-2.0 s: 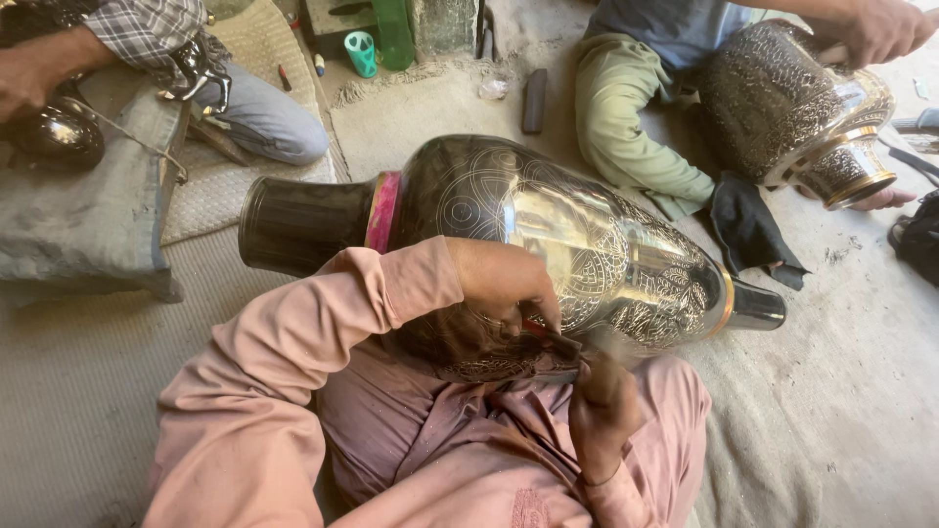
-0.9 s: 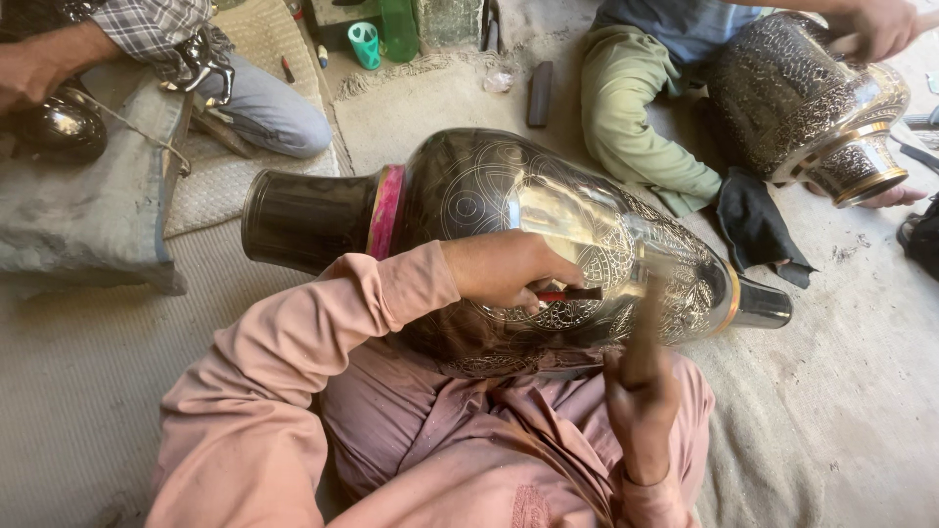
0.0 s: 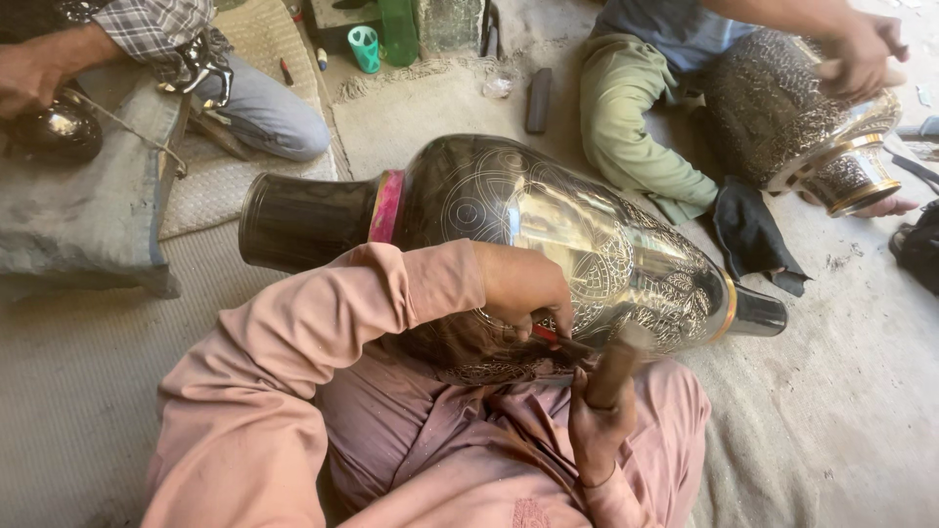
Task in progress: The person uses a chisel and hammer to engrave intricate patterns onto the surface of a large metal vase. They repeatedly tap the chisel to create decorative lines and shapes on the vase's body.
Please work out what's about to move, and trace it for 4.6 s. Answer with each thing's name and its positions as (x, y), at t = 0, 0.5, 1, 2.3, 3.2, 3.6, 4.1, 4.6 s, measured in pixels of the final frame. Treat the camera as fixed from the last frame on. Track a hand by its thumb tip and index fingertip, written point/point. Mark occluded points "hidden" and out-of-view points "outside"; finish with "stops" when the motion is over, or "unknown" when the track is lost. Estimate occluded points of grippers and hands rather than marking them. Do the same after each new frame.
small chisel with red grip: (556, 340) (544, 348) (490, 259) (476, 256) (529, 234) (564, 309) (564, 329) (567, 327)
wooden mallet stick: (609, 381) (600, 391) (641, 301) (640, 256) (637, 347) (609, 376) (608, 385) (628, 393)
left hand: (524, 340)/(571, 340) (511, 338)/(556, 351) (508, 276)/(493, 247) (497, 270)/(477, 250) (533, 257)/(541, 229) (537, 326)/(594, 306) (534, 330)/(584, 331) (532, 330)/(582, 328)
right hand: (575, 380)/(595, 374) (569, 379)/(573, 400) (623, 333)/(646, 291) (657, 257)/(644, 225) (600, 371)/(613, 348) (568, 390)/(591, 374) (577, 387)/(604, 383) (580, 384)/(602, 375)

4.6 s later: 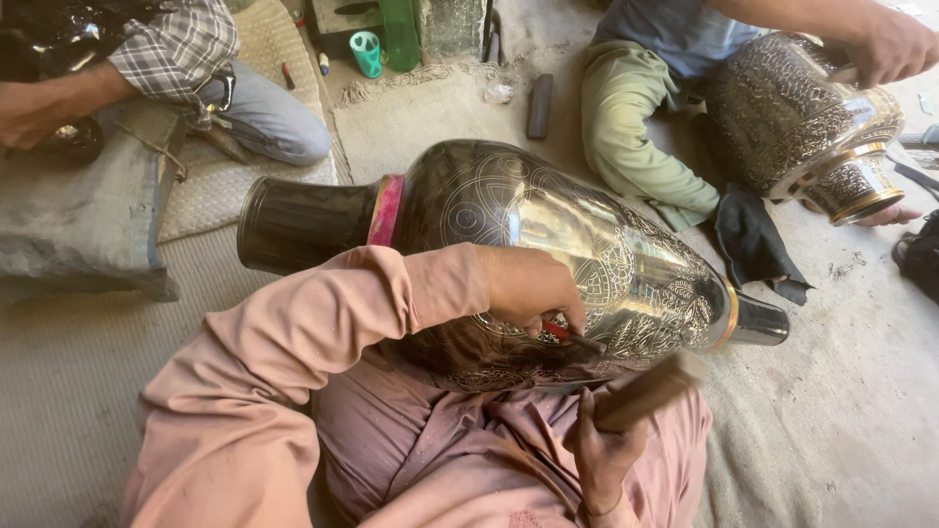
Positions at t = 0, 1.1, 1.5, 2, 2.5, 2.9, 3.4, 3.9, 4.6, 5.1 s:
large engraved metal vase with pink band: (516, 260) (516, 260) (516, 260) (512, 265) (513, 275) (510, 290) (508, 297) (509, 285) (571, 263) (561, 292)
small chisel with red grip: (566, 336) (562, 343) (561, 328) (361, 133) (379, 146) (389, 189) (339, 193) (236, 193) (344, 126) (296, 174)
wooden mallet stick: (628, 403) (618, 398) (613, 370) (633, 380) (731, 463) (735, 473) (741, 487) stops
left hand: (531, 338)/(582, 337) (529, 347)/(581, 347) (542, 340)/(590, 333) (382, 142)/(375, 124) (393, 138)/(385, 138) (411, 174)/(401, 173) (345, 178)/(336, 174) (244, 177)/(242, 176) (349, 90)/(344, 97) (295, 130)/(282, 133)
right hand: (579, 393)/(602, 384) (582, 395)/(601, 389) (582, 398)/(602, 382) (600, 386)/(610, 387) (722, 451)/(764, 448) (732, 406)/(761, 406) (789, 321)/(756, 310) (791, 298)/(767, 293) (769, 294)/(794, 276) (776, 319)/(792, 296)

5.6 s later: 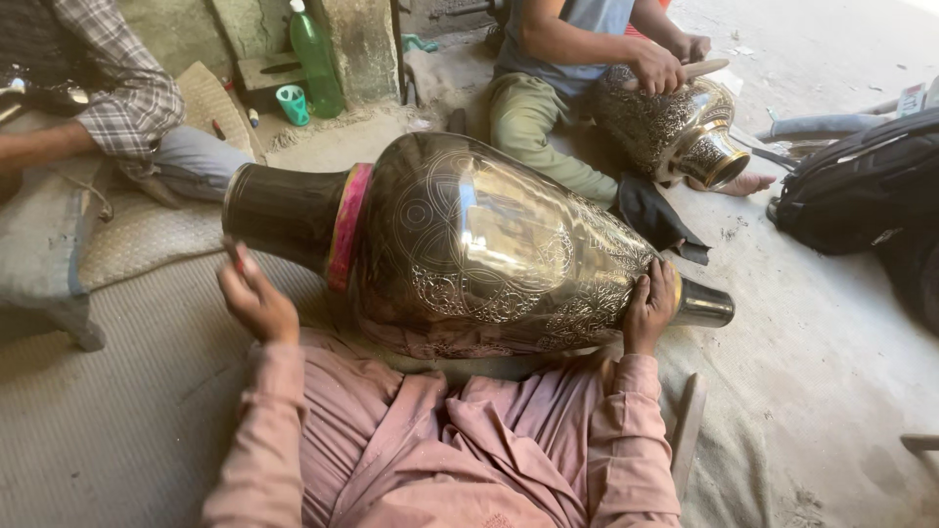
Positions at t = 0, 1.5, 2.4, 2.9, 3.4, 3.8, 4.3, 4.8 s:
small chisel with red grip: (238, 261) (485, 241) (527, 251) (532, 272) (530, 287) (527, 276) (525, 284) (516, 249)
wooden mallet stick: (685, 439) (708, 417) (610, 303) (585, 325) (587, 353) (575, 349) (581, 354) (603, 310)
left hand: (233, 225)/(232, 217) (495, 262)/(492, 235) (514, 268)/(540, 240) (512, 285)/(545, 267) (502, 287)/(540, 281) (504, 285)/(544, 275) (501, 289)/(540, 282) (507, 270)/(532, 241)
right hand: (648, 249)/(661, 227) (685, 400)/(734, 407) (606, 333)/(629, 281) (576, 355)/(608, 311) (552, 362)/(596, 329) (542, 365)/(585, 329) (550, 362)/(591, 335) (590, 335)/(617, 286)

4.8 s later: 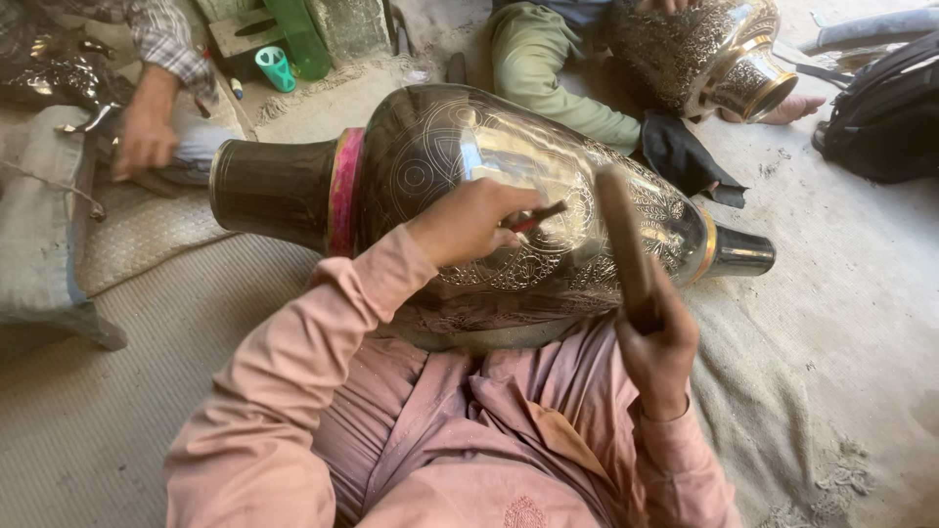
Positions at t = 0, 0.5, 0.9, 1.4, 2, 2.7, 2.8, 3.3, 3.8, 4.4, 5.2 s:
small chisel with red grip: (533, 220) (476, 220) (494, 215) (515, 209) (550, 233) (501, 209) (490, 211) (498, 210) (488, 227) (483, 237) (477, 249)
wooden mallet stick: (632, 271) (602, 230) (603, 254) (644, 265) (629, 296) (613, 302) (617, 283) (630, 229) (646, 269) (639, 291) (615, 300)
left hand: (523, 245)/(550, 210) (497, 234)/(482, 211) (482, 232)/(466, 211) (525, 231)/(530, 193) (530, 251)/(570, 223) (518, 228)/(507, 196) (508, 226)/(492, 197) (513, 228)/(502, 195) (505, 231)/(488, 206) (488, 240)/(481, 227) (502, 248)/(486, 241)
right hand: (621, 309)/(651, 254) (632, 247)/(604, 199) (620, 255)/(571, 215) (656, 286)/(648, 233) (623, 331)/(653, 282) (618, 339)/(629, 286) (620, 321)/(631, 270) (657, 244)/(626, 208) (642, 261)/(603, 222) (608, 292)/(578, 247) (595, 299)/(563, 268)

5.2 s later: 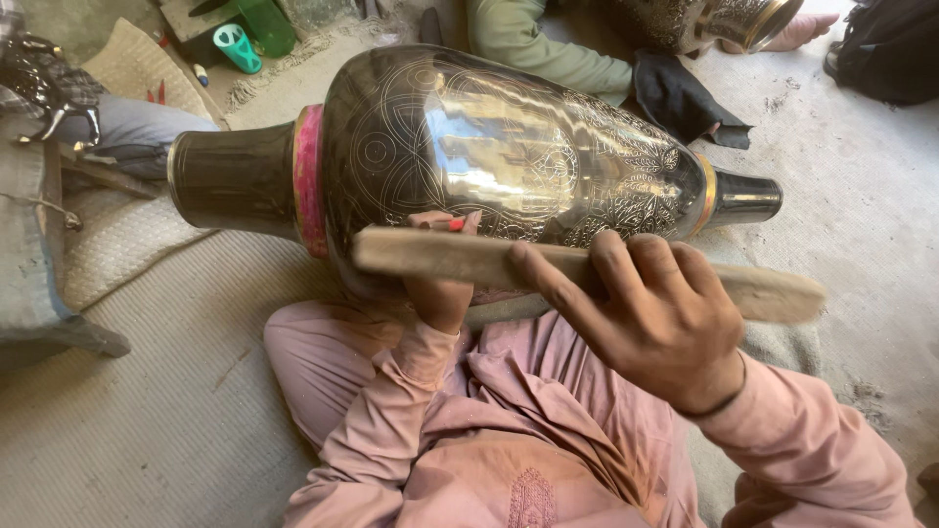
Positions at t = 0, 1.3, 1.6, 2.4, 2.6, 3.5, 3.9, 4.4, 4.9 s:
small chisel with red grip: (452, 224) (543, 205) (518, 185) (467, 201) (457, 204) (494, 181) (480, 185) (460, 194) (497, 187)
wooden mallet stick: (590, 273) (641, 265) (637, 248) (616, 226) (625, 243) (619, 241) (623, 202) (630, 225) (631, 202)
left hand: (479, 221)/(460, 215) (522, 225)/(556, 206) (523, 208)/(538, 170) (473, 202)/(457, 182) (470, 207)/(454, 189) (502, 208)/(505, 155) (493, 203)/(487, 162) (484, 200)/(465, 174) (507, 205)/(513, 161)
right hand: (570, 273)/(530, 243) (622, 300)/(659, 250) (642, 288)/(662, 235) (600, 221)/(565, 179) (588, 237)/(550, 191) (633, 256)/(618, 205) (640, 208)/(625, 162) (640, 227)/(601, 174) (653, 222)/(646, 181)

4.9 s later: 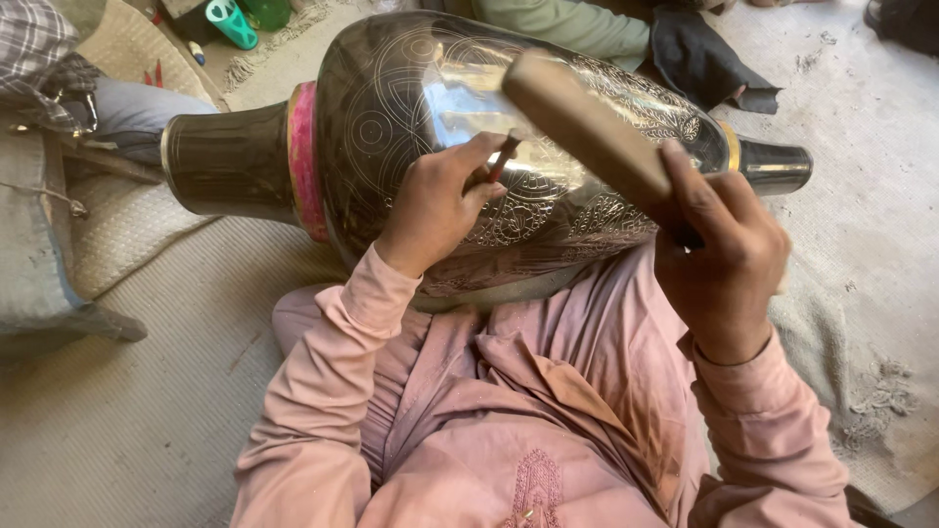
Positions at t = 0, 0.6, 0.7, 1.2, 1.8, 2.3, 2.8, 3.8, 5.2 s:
small chisel with red grip: (499, 163) (541, 191) (537, 199) (486, 155) (481, 158) (481, 162) (482, 166) (540, 194) (527, 186)
wooden mallet stick: (643, 176) (668, 238) (615, 250) (604, 227) (632, 160) (592, 225) (624, 225) (630, 236) (654, 218)
left hand: (509, 183)/(515, 134) (513, 200)/(555, 185) (511, 211)/(555, 195) (496, 183)/(493, 132) (494, 175)/(485, 138) (463, 197)/(446, 183) (495, 183)/(483, 136) (519, 213)/(555, 190) (513, 201)/(541, 174)
right hand: (667, 197)/(660, 152) (622, 275)/(663, 239) (612, 282)/(650, 251) (621, 263)/(624, 213) (657, 177)/(642, 134) (570, 223)/(541, 174) (639, 238)/(618, 180) (629, 280)/(667, 231) (642, 266)/(665, 207)

